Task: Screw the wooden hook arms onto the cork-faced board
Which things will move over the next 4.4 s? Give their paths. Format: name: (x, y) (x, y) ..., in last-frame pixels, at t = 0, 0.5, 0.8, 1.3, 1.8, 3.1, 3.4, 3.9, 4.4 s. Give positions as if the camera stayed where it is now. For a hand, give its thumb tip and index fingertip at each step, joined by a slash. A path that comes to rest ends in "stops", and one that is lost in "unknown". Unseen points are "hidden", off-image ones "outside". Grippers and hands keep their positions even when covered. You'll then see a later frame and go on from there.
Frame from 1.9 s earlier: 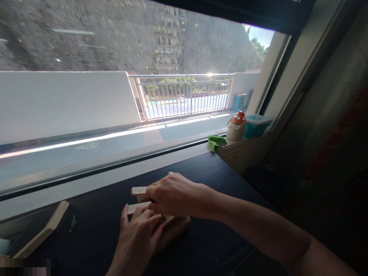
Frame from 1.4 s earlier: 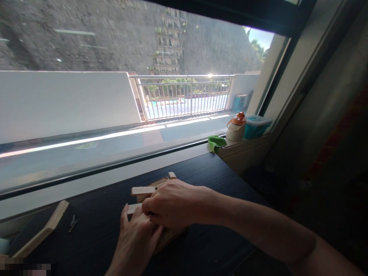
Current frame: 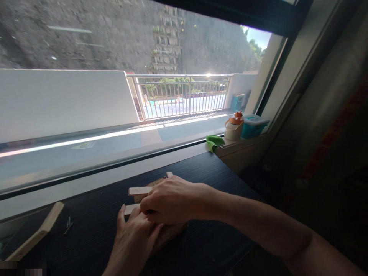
stubby black screwdriver: hidden (149, 204) (151, 203) (154, 203) (157, 203) (151, 200) (155, 202) (154, 201) hidden
left hand: (162, 220)/(166, 216) (159, 223)/(165, 219) (158, 223)/(164, 222) (157, 223)/(164, 223) (160, 223)/(163, 225) (159, 222)/(164, 223) (160, 223)/(164, 224) (160, 223)/(164, 224) (158, 223)/(165, 221)
right hand: (151, 215)/(154, 214) (147, 212)/(149, 209) (150, 210)/(155, 207) (154, 214)/(158, 215) (152, 208)/(154, 199) (149, 209)/(153, 201) (152, 208)/(152, 203) (152, 206)/(155, 202) (151, 214)/(155, 213)

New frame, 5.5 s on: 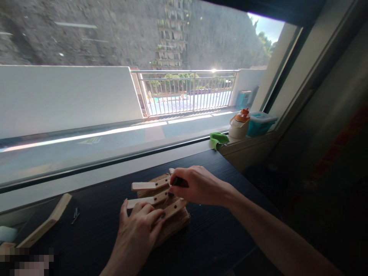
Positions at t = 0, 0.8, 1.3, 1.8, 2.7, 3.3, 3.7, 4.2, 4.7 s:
stubby black screwdriver: (178, 182) (183, 192) (171, 196) (165, 202) (159, 201) (157, 206) (156, 204) (160, 207) (159, 205)
left hand: (161, 218)/(166, 215) (148, 225)/(149, 209) (159, 219)/(164, 215) (155, 222)/(151, 204) (151, 224)/(148, 215) stops
right hand: (170, 192)/(171, 187) (173, 197)/(175, 196) (162, 198)/(167, 198) (160, 208)/(162, 205) (157, 205)/(161, 201) (157, 207)/(160, 207) (155, 207)/(158, 204) (154, 203)/(161, 199) (160, 203)/(162, 207)

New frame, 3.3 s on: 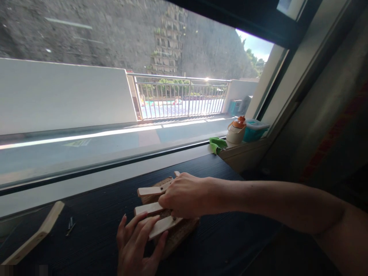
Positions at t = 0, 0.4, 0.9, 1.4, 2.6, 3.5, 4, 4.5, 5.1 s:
right hand: (172, 211)/(173, 211) (171, 211)/(172, 208) (168, 207)/(174, 203) (175, 206)/(175, 211) (171, 208)/(175, 213) (173, 209)/(176, 213) (175, 210)/(171, 207) stops

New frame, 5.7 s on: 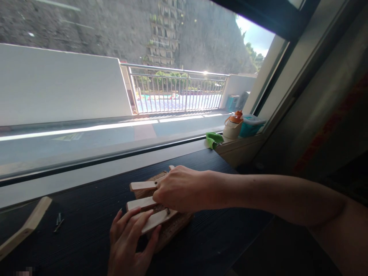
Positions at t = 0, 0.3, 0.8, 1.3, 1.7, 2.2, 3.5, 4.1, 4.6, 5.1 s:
right hand: (166, 200)/(169, 205) (161, 201)/(167, 195) (166, 199)/(168, 203) (168, 202)/(163, 200) (160, 203)/(162, 201) (170, 204)/(171, 208) (162, 200)/(168, 196) (162, 206)/(167, 199) (166, 204)/(169, 210) (165, 204)/(167, 208)

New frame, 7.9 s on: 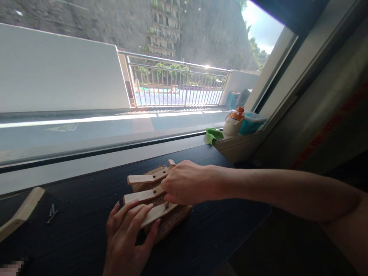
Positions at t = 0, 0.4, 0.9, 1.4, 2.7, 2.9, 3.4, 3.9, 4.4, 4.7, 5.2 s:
stubby black screwdriver: hidden (165, 208) hidden hidden (168, 190) (169, 190) (168, 191) (177, 197) (177, 189) (175, 190) (173, 189)
small metal screw: (167, 205) (171, 224) (179, 254) (182, 264) hidden hidden hidden hidden (168, 206) stops
left hand: (153, 219)/(152, 210) (152, 218)/(152, 208) (152, 218)/(151, 209) (151, 218)/(151, 208) (150, 216)/(144, 201) (150, 217)/(145, 202) (150, 217)/(145, 204) (152, 216)/(148, 205) (151, 218)/(149, 209) stops
right hand: (166, 199)/(173, 195) (170, 197)/(172, 204) (170, 217)/(167, 219) (183, 250)/(188, 252) (168, 205)/(166, 203) (169, 205)/(166, 203) (168, 204)/(165, 204) (168, 212)/(161, 206) (174, 203)/(168, 202) (172, 203)/(166, 202) (171, 203)/(166, 202)

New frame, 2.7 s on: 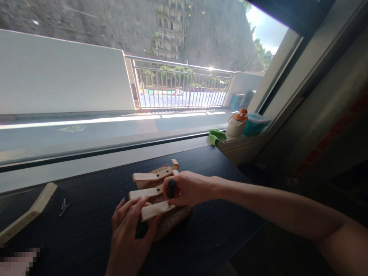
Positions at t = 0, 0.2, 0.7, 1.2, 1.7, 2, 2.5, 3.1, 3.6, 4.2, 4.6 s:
stubby black screwdriver: (171, 188) (172, 187) (171, 189) (179, 195) (180, 187) (177, 187) (175, 187) (176, 187) (170, 189) (170, 196) (171, 196)
left hand: (154, 213)/(148, 198) (154, 213)/(149, 199) (154, 213)/(149, 200) (155, 213)/(152, 201) (154, 214)/(153, 206) stops
right hand: (171, 202)/(169, 200) (172, 202)/(169, 200) (171, 201)/(168, 201) (171, 208)/(165, 203) (177, 200)/(171, 199) (175, 200)/(169, 199) (174, 200)/(169, 199) (174, 200)/(169, 200) (168, 200)/(161, 192) (175, 195)/(171, 199) (174, 195)/(171, 200)

